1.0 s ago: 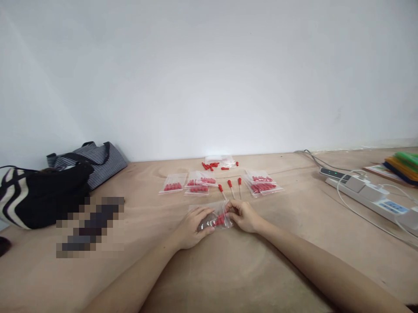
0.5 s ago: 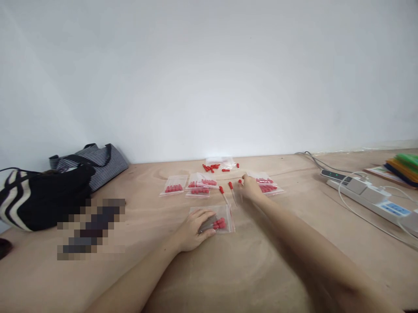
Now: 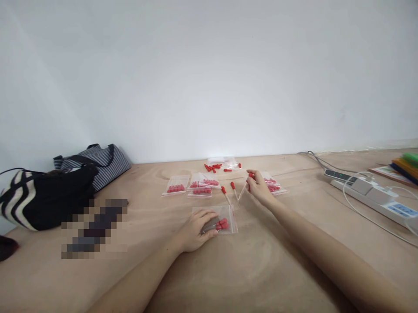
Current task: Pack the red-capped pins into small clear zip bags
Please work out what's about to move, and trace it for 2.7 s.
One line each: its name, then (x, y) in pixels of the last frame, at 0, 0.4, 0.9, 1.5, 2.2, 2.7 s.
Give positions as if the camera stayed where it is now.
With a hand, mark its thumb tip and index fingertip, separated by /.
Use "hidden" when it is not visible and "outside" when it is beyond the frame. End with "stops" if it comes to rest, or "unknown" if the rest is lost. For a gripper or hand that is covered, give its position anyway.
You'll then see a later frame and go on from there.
red-capped pin: (246, 184) (246, 199) (222, 215) hidden hidden hidden
red-capped pin: (234, 190) (234, 190) (234, 190) (236, 187) (239, 202) (222, 209)
right hand: (246, 180)/(246, 175) (246, 197)/(250, 195) (227, 215)/(225, 219) (233, 183)/(234, 180) (241, 198)/(245, 198) (229, 207)/(226, 204)

